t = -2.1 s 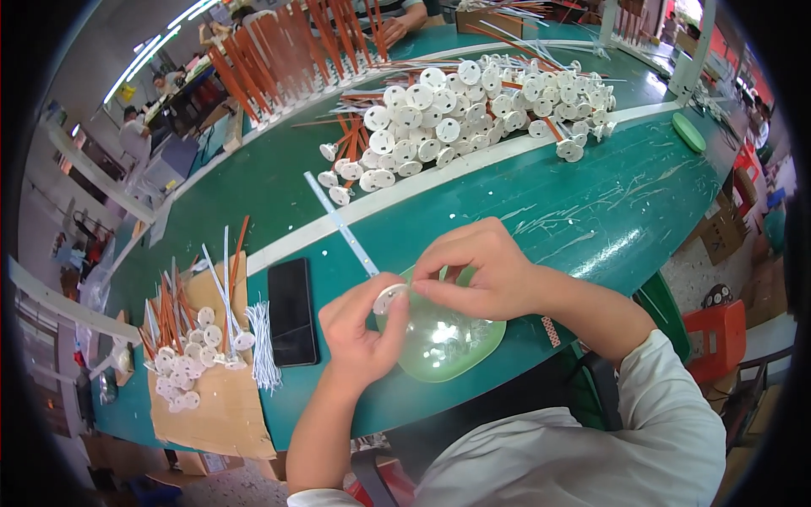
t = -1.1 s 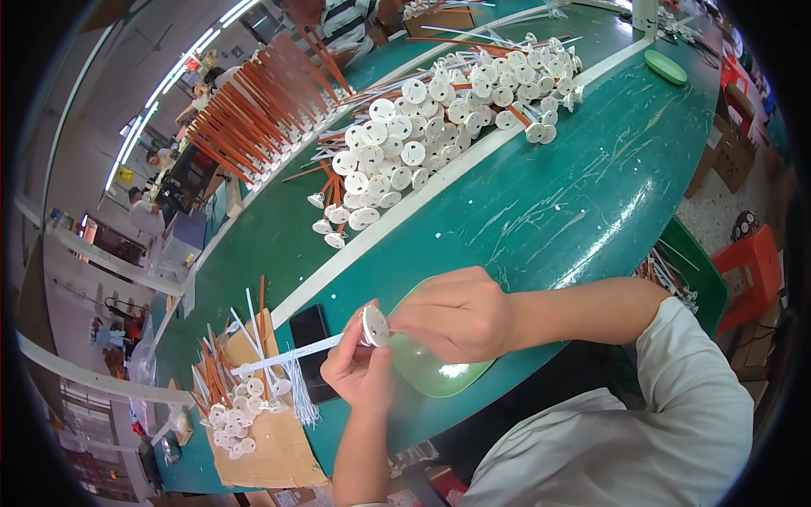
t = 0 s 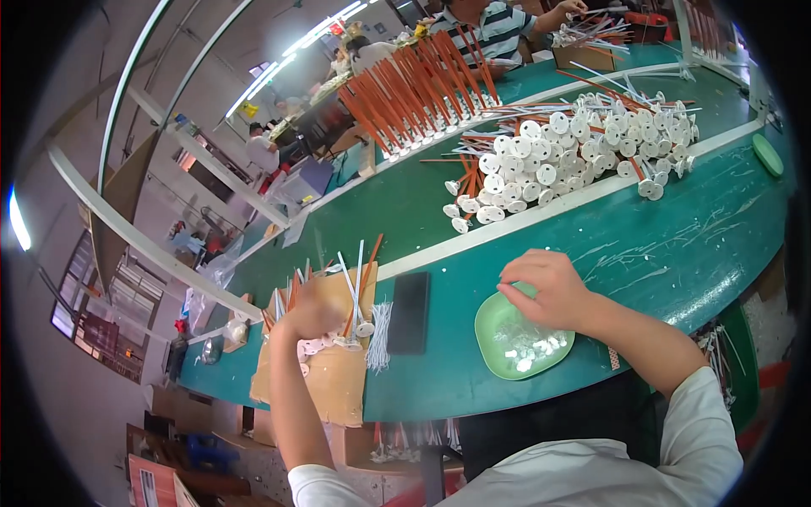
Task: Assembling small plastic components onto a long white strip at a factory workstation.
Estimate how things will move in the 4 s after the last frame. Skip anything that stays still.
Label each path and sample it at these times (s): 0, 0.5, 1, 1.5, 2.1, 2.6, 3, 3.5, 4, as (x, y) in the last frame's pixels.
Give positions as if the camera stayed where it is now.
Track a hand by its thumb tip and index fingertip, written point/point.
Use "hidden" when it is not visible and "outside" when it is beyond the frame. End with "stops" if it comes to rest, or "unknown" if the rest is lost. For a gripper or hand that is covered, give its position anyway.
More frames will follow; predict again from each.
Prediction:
white LED strip with round base: hidden hidden (525, 134) (493, 206) (476, 241) (477, 247) (475, 247) (479, 248) (487, 246)
left hand: (339, 318)/(341, 313) (474, 159)/(468, 149) (521, 129)/(519, 125) (493, 257)/(489, 234) (497, 278)/(498, 252) (498, 276)/(499, 252) (496, 277)/(497, 255) (503, 282)/(506, 262) (505, 286)/(508, 264)
right hand: (507, 284)/(508, 277) (517, 269)/(521, 266) (527, 250)/(529, 245) (519, 257)/(518, 245) (513, 270)/(511, 262) (513, 273)/(510, 262) (515, 271)/(512, 264) (520, 263)/(517, 251) (514, 276)/(513, 269)

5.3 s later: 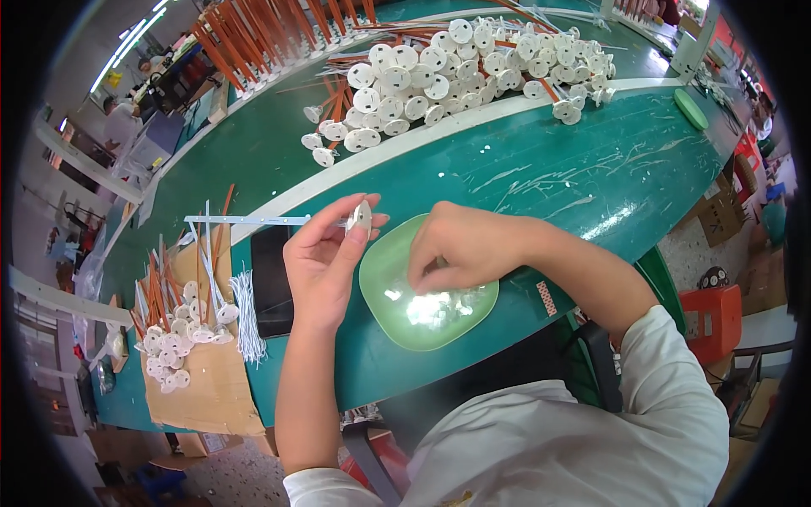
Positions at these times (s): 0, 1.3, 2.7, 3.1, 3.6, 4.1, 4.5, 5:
white LED strip with round base: (289, 221) (304, 232) hidden hidden hidden hidden hidden hidden
white LED strip with round base: hidden hidden hidden hidden (356, 83) (354, 179) (342, 196) (338, 190)
left hand: (362, 227)/(360, 193) (361, 249)/(361, 201) (186, 256)/(173, 233) (198, 245)/(188, 230) (355, 84)/(345, 84) (368, 233)/(364, 211) (374, 260)/(367, 238) (359, 230)/(359, 202)
right hand: (430, 289)/(424, 288) (397, 247)/(395, 241) (402, 201)/(403, 192) (400, 200)/(402, 194) (394, 226)/(396, 221) (391, 228)/(390, 202) (391, 255)/(381, 243) (379, 235)/(357, 211)

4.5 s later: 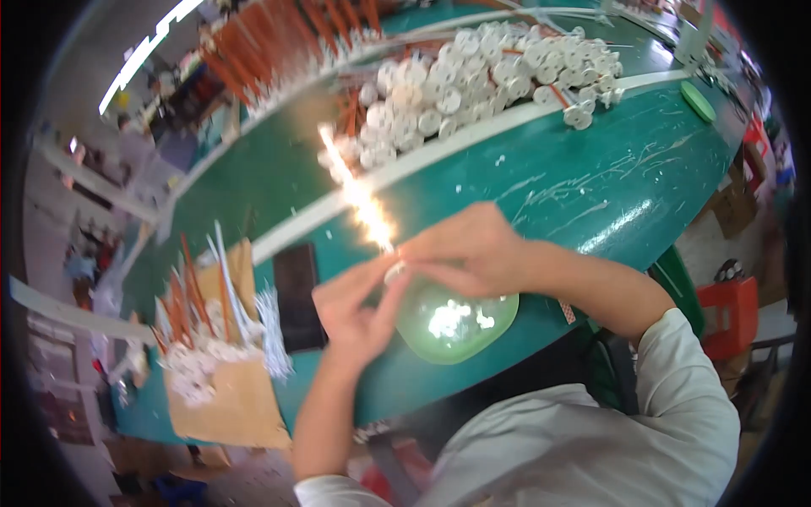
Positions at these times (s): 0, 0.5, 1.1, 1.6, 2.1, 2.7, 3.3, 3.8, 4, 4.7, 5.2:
white LED strip with round base: (367, 213) (364, 207) (351, 202) (377, 231) (379, 231) (368, 224) (369, 225) (360, 225) (361, 223) (353, 214) (338, 231)
left hand: (402, 275)/(394, 254) (386, 246)/(385, 218) (360, 246)/(361, 226) (398, 277)/(400, 259) (397, 274)/(395, 263) (392, 268)/(391, 254) (391, 270)/(389, 255) (403, 279)/(390, 260) (400, 277)/(384, 259) (397, 279)/(381, 259) (396, 277)/(386, 242)
right hand: (419, 270)/(409, 259) (408, 252)/(385, 229) (423, 423)/(410, 409) (426, 293)/(438, 280) (435, 256)/(435, 249) (428, 260)/(431, 250) (427, 263)/(425, 248) (426, 278)/(420, 268) (427, 279)/(416, 268) (426, 280)/(421, 267) (439, 265)/(442, 259)

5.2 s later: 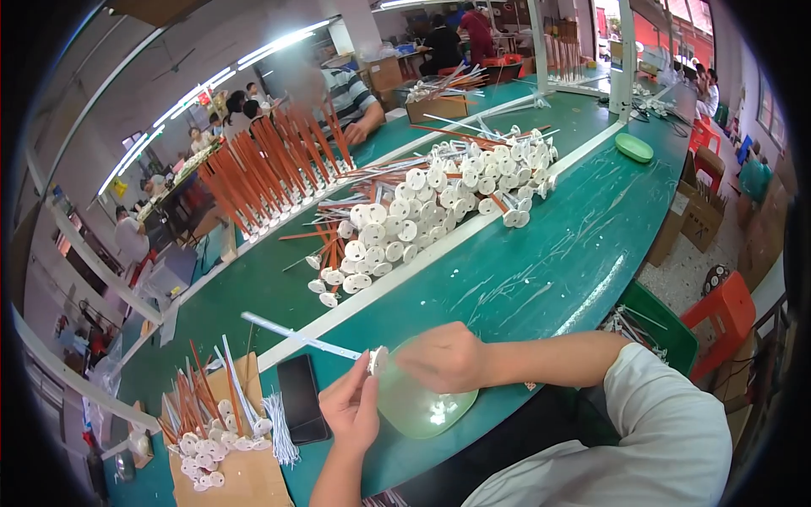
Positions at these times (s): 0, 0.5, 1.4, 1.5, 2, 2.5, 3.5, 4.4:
white LED strip with round base: (327, 347) (311, 375) hidden hidden hidden hidden hidden hidden
white LED strip with round base: hidden hidden hidden hidden hidden (396, 234) (359, 316) (341, 326)
left hand: (374, 378)/(364, 353) (384, 380)/(372, 359) (207, 428)/(196, 420) (208, 417)/(197, 407) (332, 246)/(321, 233) (386, 258)/(386, 248) (394, 366)/(384, 339) (374, 353)/(359, 336)
right hand: (403, 365)/(404, 360) (409, 373)/(401, 367) (401, 348)/(400, 337) (401, 346)/(401, 336) (400, 345)/(403, 341) (421, 293)/(425, 273) (405, 356)/(394, 346) (419, 376)/(412, 374)

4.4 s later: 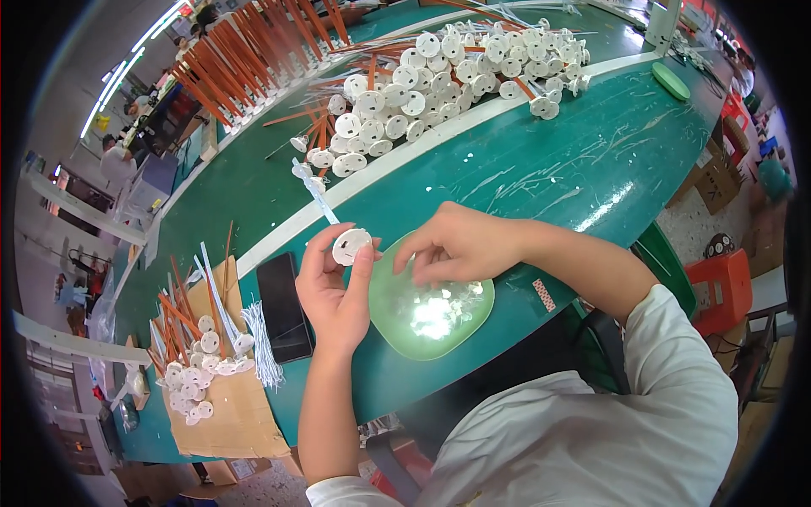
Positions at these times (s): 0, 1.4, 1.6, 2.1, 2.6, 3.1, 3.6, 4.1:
white LED strip with round base: (328, 213) (334, 213) (339, 211) (343, 211) (340, 220) (320, 281) (313, 286) (325, 293)
left hand: (368, 248)/(351, 225) (375, 253)/(353, 231) (381, 255)/(359, 232) (377, 255)/(357, 232) (376, 265)/(351, 219) (383, 283)/(357, 234) (383, 279)/(354, 232) (391, 276)/(362, 234)
right hand: (423, 278)/(415, 276) (398, 244)/(397, 238) (398, 247)/(397, 237) (407, 243)/(387, 232) (410, 246)/(405, 233) (409, 275)/(407, 265) (412, 260)/(410, 253) (407, 259)/(408, 252)

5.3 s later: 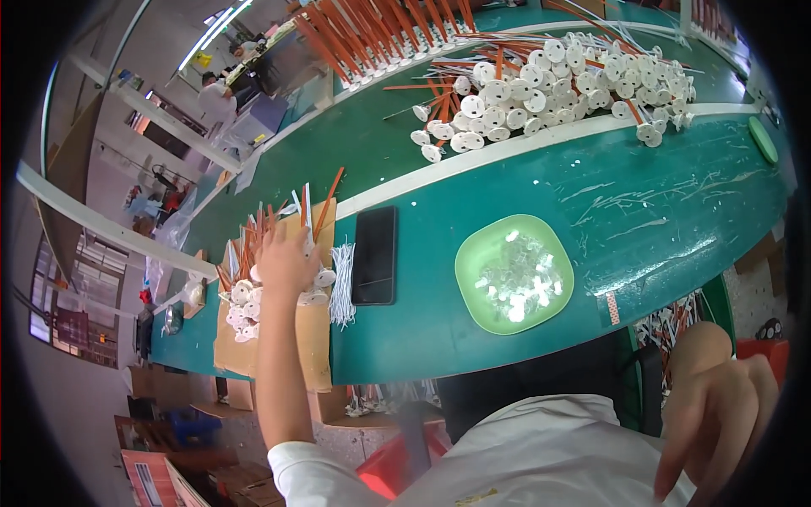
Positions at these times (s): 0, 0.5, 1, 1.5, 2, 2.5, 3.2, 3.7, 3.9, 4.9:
white LED strip with round base: hidden hidden hidden hidden hidden (472, 77) (445, 171) (449, 178) (387, 176) (396, 187)
left hand: (315, 246)/(299, 225) (284, 275)/(284, 256) (364, 208)/(349, 179) (459, 201)/(452, 193) (462, 208)/(457, 202) (462, 201)/(464, 197) (470, 225)/(488, 217) (465, 239)/(476, 214) (426, 203)/(428, 188) (425, 212)/(436, 190)

